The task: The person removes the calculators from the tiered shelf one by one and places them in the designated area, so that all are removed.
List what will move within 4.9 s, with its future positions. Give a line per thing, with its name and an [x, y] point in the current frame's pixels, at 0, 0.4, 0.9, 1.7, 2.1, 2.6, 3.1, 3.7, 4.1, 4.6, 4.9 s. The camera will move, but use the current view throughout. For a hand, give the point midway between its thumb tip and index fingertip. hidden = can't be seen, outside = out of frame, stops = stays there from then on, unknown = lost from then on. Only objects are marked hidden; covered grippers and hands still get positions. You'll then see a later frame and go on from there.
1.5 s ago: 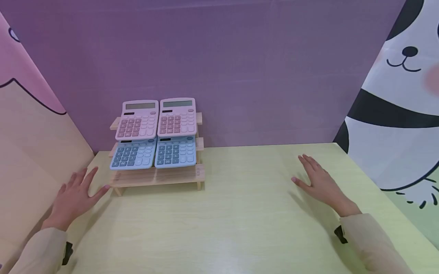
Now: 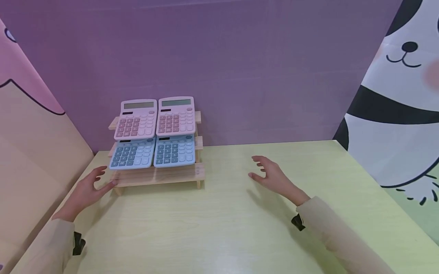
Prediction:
right hand: [258, 165] [245, 164] [231, 165] [218, 164] [211, 166] [209, 167] stops

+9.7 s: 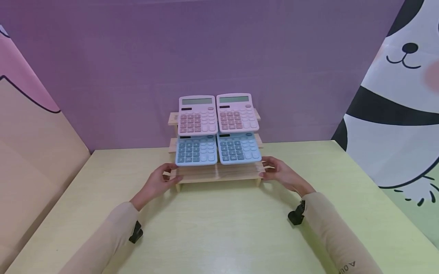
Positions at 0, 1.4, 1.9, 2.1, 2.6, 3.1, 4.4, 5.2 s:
right hand: [266, 166] [266, 165] [268, 164] [270, 162] [276, 151] [278, 140] [263, 126] [262, 124]

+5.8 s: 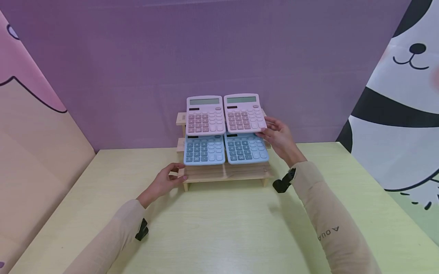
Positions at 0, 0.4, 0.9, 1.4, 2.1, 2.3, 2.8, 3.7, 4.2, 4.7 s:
pink calculator: [244, 113] [245, 113] [246, 113] [253, 111] [272, 112] [276, 112] [284, 115] [291, 125] [288, 139] [287, 146]
right hand: [270, 124] [270, 124] [272, 123] [278, 122] [295, 123] [299, 123] [308, 126] [313, 135] [312, 147] [311, 153]

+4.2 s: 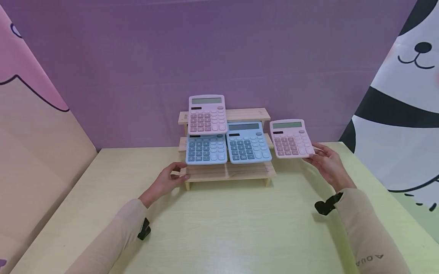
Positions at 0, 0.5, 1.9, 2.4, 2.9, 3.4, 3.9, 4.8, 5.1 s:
pink calculator: [291, 139] [290, 145] [289, 152] [290, 153] stops
right hand: [315, 147] [314, 153] [311, 159] [311, 160] [309, 161] [309, 162] [309, 163] [312, 164] [312, 164]

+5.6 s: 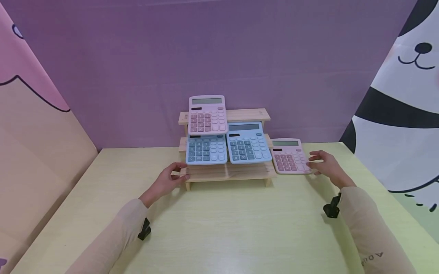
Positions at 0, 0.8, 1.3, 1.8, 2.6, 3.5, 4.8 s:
right hand: [312, 157] [299, 145] [286, 138] [273, 132] [248, 132] [235, 127] [233, 126]

